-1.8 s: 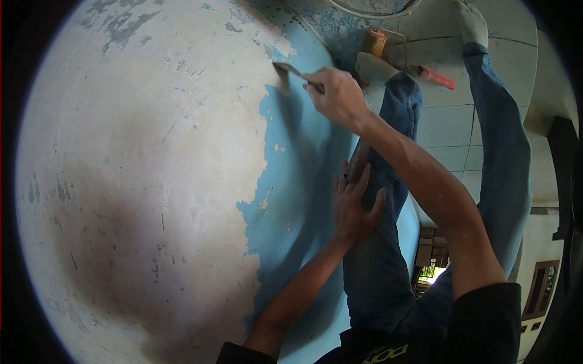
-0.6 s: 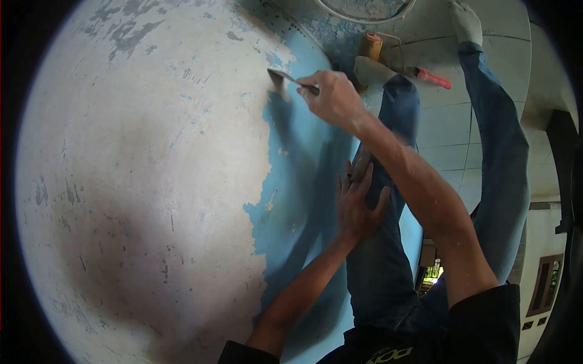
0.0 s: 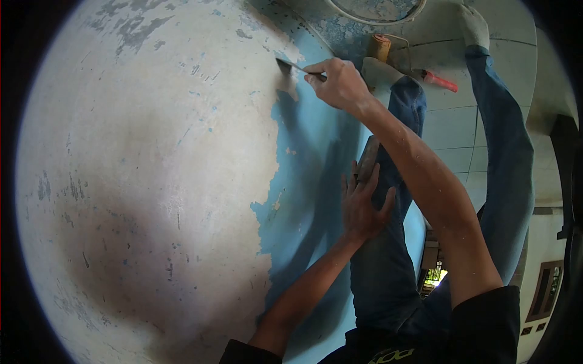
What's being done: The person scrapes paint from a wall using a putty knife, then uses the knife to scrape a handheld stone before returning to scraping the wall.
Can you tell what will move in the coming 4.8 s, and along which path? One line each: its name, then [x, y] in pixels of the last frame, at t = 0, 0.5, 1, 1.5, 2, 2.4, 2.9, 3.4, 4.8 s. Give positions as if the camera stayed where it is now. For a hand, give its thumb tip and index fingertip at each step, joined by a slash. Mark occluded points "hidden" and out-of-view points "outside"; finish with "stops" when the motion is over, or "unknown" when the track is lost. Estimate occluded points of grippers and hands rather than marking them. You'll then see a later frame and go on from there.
metal putty knife: [299, 68] [295, 71] [295, 68] [292, 62] [287, 64] [294, 64] [298, 58] [305, 73] [304, 75]
right hand: [310, 80]/[308, 74] [303, 81]/[301, 72] [306, 77]/[304, 69] [302, 72]/[301, 64] [297, 73]/[293, 67] [301, 74]/[299, 68] [305, 68]/[301, 62] [314, 82]/[308, 76] [316, 81]/[312, 76]

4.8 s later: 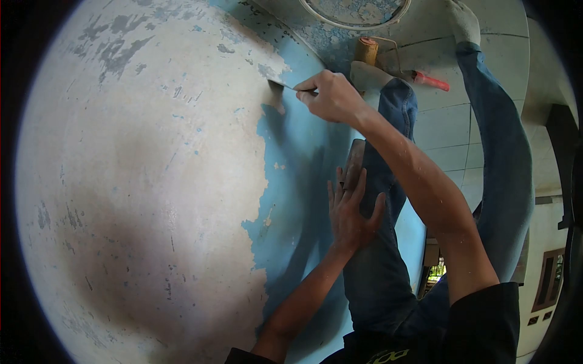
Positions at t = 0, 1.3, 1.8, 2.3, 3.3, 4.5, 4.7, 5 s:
metal putty knife: [289, 87] [296, 71] [288, 64] [287, 56] [280, 56] [284, 71] [286, 64] [295, 78]
right hand: [301, 93]/[297, 88] [302, 81]/[302, 77] [299, 69]/[293, 66] [298, 63]/[291, 61] [290, 62]/[284, 63] [291, 74]/[289, 70] [296, 70]/[290, 68] [301, 87]/[298, 85]

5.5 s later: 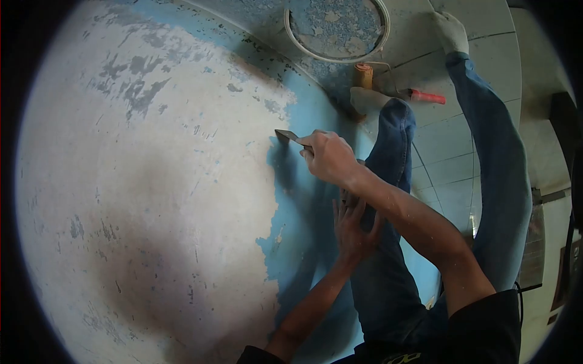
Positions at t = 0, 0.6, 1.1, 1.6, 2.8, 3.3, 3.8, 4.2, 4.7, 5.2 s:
metal putty knife: [294, 137] [290, 140] [294, 154] [285, 176] [286, 232] [285, 185] [286, 195] [281, 185] [277, 191] [276, 169]
gray oblong sharpening stone: [357, 167] [359, 170] [365, 180] [384, 189] [401, 194] [394, 197] [390, 197] [390, 198] [389, 198] [390, 191]
left hand: [379, 214]/[366, 191] [385, 221]/[371, 196] [389, 217]/[368, 191] [408, 217]/[391, 194] [422, 218]/[406, 196] [418, 221]/[401, 198] [408, 220]/[394, 201] [412, 227]/[397, 203] [415, 226]/[399, 199] [412, 230]/[399, 205]
right hand: [303, 150]/[300, 141] [301, 150]/[297, 142] [301, 172]/[297, 163] [294, 191]/[289, 179] [295, 245]/[290, 233] [294, 199]/[289, 193] [295, 200]/[288, 189] [289, 193]/[283, 182] [288, 201]/[283, 191] [284, 181]/[281, 170]

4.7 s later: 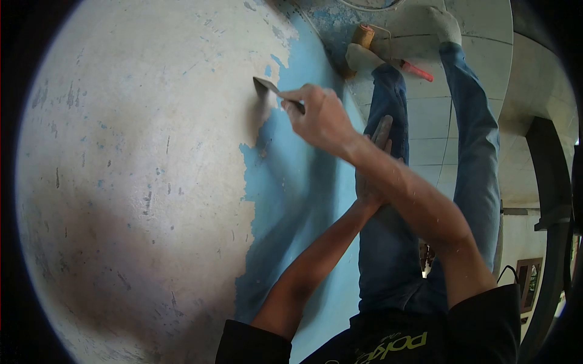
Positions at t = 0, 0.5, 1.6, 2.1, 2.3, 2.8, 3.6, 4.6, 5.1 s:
metal putty knife: [278, 93] [279, 74] [277, 84] [274, 85] [275, 76] [278, 69] [289, 90] [299, 84] [301, 118]
right hand: [288, 104]/[282, 96] [286, 86]/[283, 78] [287, 92]/[281, 85] [285, 91]/[280, 85] [286, 87]/[282, 82] [285, 77]/[282, 69] [302, 99]/[295, 97] [307, 93]/[303, 89] [314, 128]/[307, 125]

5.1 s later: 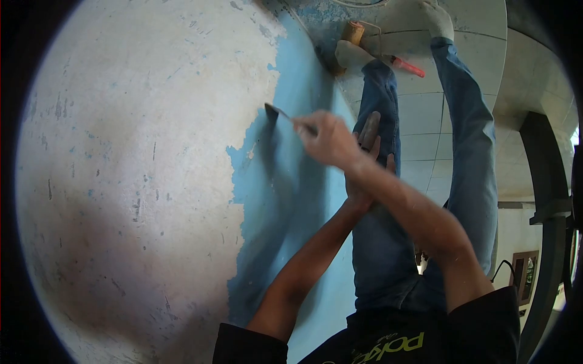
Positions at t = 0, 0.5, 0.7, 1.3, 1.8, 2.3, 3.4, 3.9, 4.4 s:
metal putty knife: [288, 117] [286, 153] [286, 121] [287, 138] [293, 93] [288, 127] [295, 120] [293, 128] [293, 120]
right hand: [301, 127]/[295, 124] [296, 166]/[288, 156] [297, 138]/[289, 133] [300, 150]/[291, 143] [298, 108]/[295, 101] [296, 144]/[292, 129] [303, 132]/[299, 122] [302, 140]/[296, 131] [303, 132]/[297, 122]

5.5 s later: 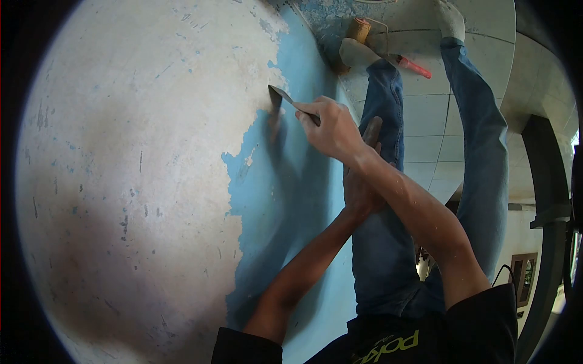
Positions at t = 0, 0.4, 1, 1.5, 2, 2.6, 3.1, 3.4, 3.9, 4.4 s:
metal putty knife: [291, 102] [292, 89] [290, 70] [287, 68] [289, 80] [297, 56] [299, 66] [296, 67] [304, 65] [306, 68]
gray oblong sharpening stone: [372, 135] [361, 127] [343, 143] [344, 147] [346, 142] [346, 136] stops
left hand: [394, 173]/[375, 142] [387, 170]/[373, 144] [366, 163]/[355, 139] [372, 168]/[361, 145] [372, 169]/[362, 143] [369, 162]/[358, 137] [367, 157]/[352, 133] [369, 158]/[355, 132] [368, 156]/[352, 132] [369, 157]/[357, 129]
right hand: [302, 111]/[297, 103] [303, 96]/[296, 87] [301, 78]/[295, 73] [294, 78]/[290, 70] [298, 88]/[292, 85] [299, 65]/[298, 61] [307, 79]/[304, 67] [306, 80]/[301, 72] [310, 71]/[306, 61] [310, 75]/[310, 73]

